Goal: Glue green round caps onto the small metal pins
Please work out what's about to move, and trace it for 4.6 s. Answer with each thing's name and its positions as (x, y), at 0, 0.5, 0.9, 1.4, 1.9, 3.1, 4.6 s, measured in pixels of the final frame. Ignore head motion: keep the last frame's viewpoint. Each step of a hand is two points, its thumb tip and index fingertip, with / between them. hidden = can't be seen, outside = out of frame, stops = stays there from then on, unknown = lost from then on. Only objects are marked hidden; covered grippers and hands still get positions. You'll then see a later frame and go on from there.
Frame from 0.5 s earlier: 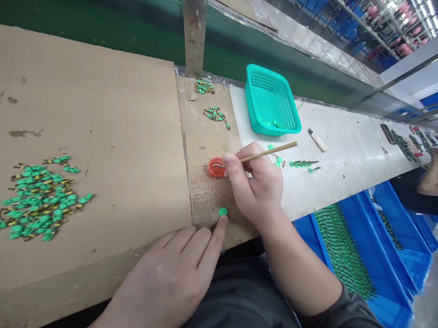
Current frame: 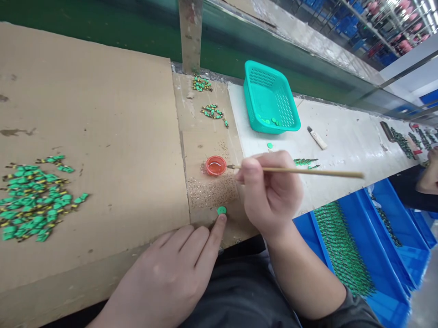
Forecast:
thin wooden glue brush: (296, 171) (275, 185) (293, 230) (282, 227) (293, 225) outside (266, 227)
green round cap: (222, 210) (222, 210) (223, 210) (223, 209) (223, 209) hidden (222, 219)
left hand: (203, 244)/(222, 217) (204, 245)/(222, 219) (204, 245)/(222, 220) (206, 244)/(222, 217) (205, 245)/(222, 219) outside/(188, 260) outside/(188, 270)
right hand: (243, 163)/(241, 179) (243, 177)/(243, 193) (248, 217)/(246, 226) (242, 217)/(240, 228) (251, 216)/(248, 222) (242, 304)/outside (243, 224)/(241, 224)

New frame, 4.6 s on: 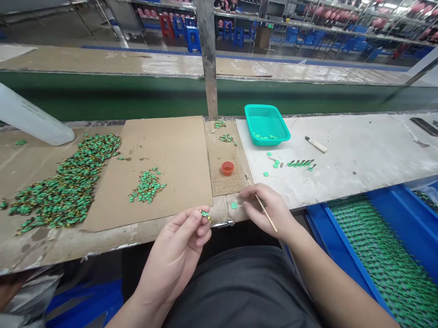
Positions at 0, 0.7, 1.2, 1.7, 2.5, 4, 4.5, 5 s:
thin wooden glue brush: (261, 204) (252, 206) (321, 147) (93, 170) (70, 160) (275, 183) (265, 181) (279, 186)
small green and gold pin piece: (205, 214) (202, 210) hidden hidden (155, 304) (234, 200) stops
small white-handled knife: (316, 144) (316, 144) (316, 142) (74, 181) hidden hidden hidden hidden
left hand: (209, 210)/(209, 212) (197, 209)/(191, 210) unknown
right hand: (245, 204)/(242, 200) (234, 210)/(232, 211) (318, 127)/(324, 129) (70, 190)/(73, 187) outside/(40, 163) (253, 189)/(252, 198) (246, 193)/(246, 201) (270, 180)/(264, 183)

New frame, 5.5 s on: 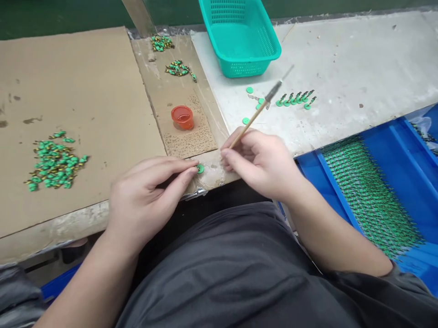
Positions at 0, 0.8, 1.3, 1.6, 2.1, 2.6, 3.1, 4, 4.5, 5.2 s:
thin wooden glue brush: (253, 118) (221, 138) (219, 137) (217, 129) (213, 136) (232, 122) (211, 118) (205, 125) (237, 133) (217, 150)
left hand: (194, 169)/(198, 168) (193, 170)/(200, 169) (189, 169)/(198, 166) (190, 169)/(199, 166) (188, 171)/(196, 171) (189, 172)/(197, 164) (193, 172)/(197, 174) (193, 170)/(194, 177) (193, 171)/(198, 174) (191, 171)/(192, 178)
right hand: (219, 153)/(222, 162) (191, 168)/(199, 180) (194, 162)/(203, 174) (194, 159)/(207, 173) (190, 162)/(199, 174) (194, 147)/(207, 155) (193, 157)/(210, 169) (187, 161)/(204, 171) (194, 162)/(209, 172) (189, 165)/(200, 178)

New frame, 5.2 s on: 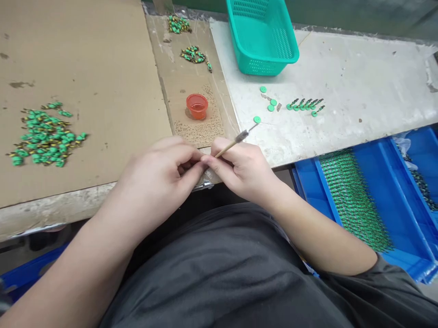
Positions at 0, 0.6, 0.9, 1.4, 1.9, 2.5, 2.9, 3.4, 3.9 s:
thin wooden glue brush: (233, 143) (285, 117) (282, 121) (277, 125) (297, 165) (337, 177) (328, 158) (421, 167) (316, 132)
green round cap: (211, 159) (209, 158) (211, 161) (190, 198) (278, 122) (322, 105) (311, 110) stops
green round cap: (257, 119) (257, 119) (257, 119) (257, 119) (257, 119) (242, 133) (231, 144) (215, 158) (205, 155)
small green and gold pin piece: (208, 157) (206, 156) (209, 156) (179, 180) (278, 113) (326, 97) (315, 105) stops
left hand: (203, 161)/(200, 169) (200, 162)/(207, 158) (211, 156)/(206, 156) unknown
right hand: (203, 155)/(211, 170) (239, 128)/(245, 147) (241, 129)/(246, 146) (237, 131)/(243, 151) (280, 162)/(275, 175) (322, 172)/(314, 184) (320, 170)/(311, 181) (414, 187)/(370, 167) (298, 124)/(293, 146)

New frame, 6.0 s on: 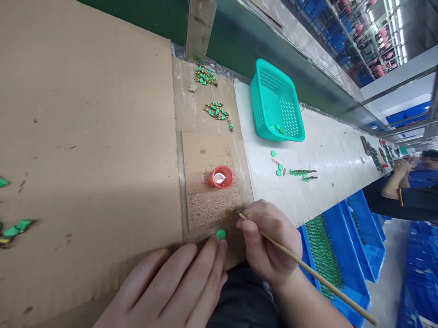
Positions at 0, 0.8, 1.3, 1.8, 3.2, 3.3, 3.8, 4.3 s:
thin wooden glue brush: (305, 267) (307, 287) (301, 284) (328, 240) (310, 273) (308, 273) (310, 273) (310, 288)
right hand: (242, 223)/(238, 229) (239, 247)/(238, 266) (236, 249)/(236, 269) (261, 216)/(257, 228) (248, 244)/(242, 260) (248, 241)/(240, 256) (248, 234)/(242, 241) (244, 247)/(239, 264)

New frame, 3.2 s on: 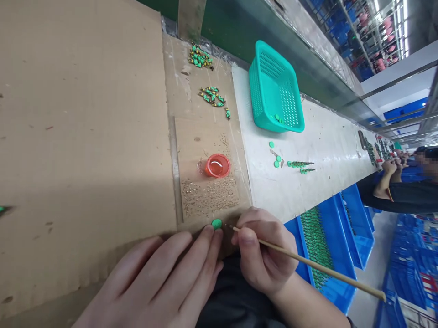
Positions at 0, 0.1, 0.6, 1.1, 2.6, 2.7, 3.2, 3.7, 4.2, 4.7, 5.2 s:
thin wooden glue brush: (306, 261) (304, 261) (306, 260) (306, 274) (305, 269) (302, 268) (302, 271) outside (288, 312) (323, 215) (279, 203)
small green and gold pin piece: hidden hidden hidden hidden hidden hidden hidden hidden outside (228, 251) (238, 231)
right hand: (244, 232)/(237, 248) (243, 229)/(235, 245) (244, 223)/(238, 230) (240, 236)/(234, 252) (271, 238)/(253, 244) (269, 240)/(252, 244) (270, 246)/(253, 253) unknown

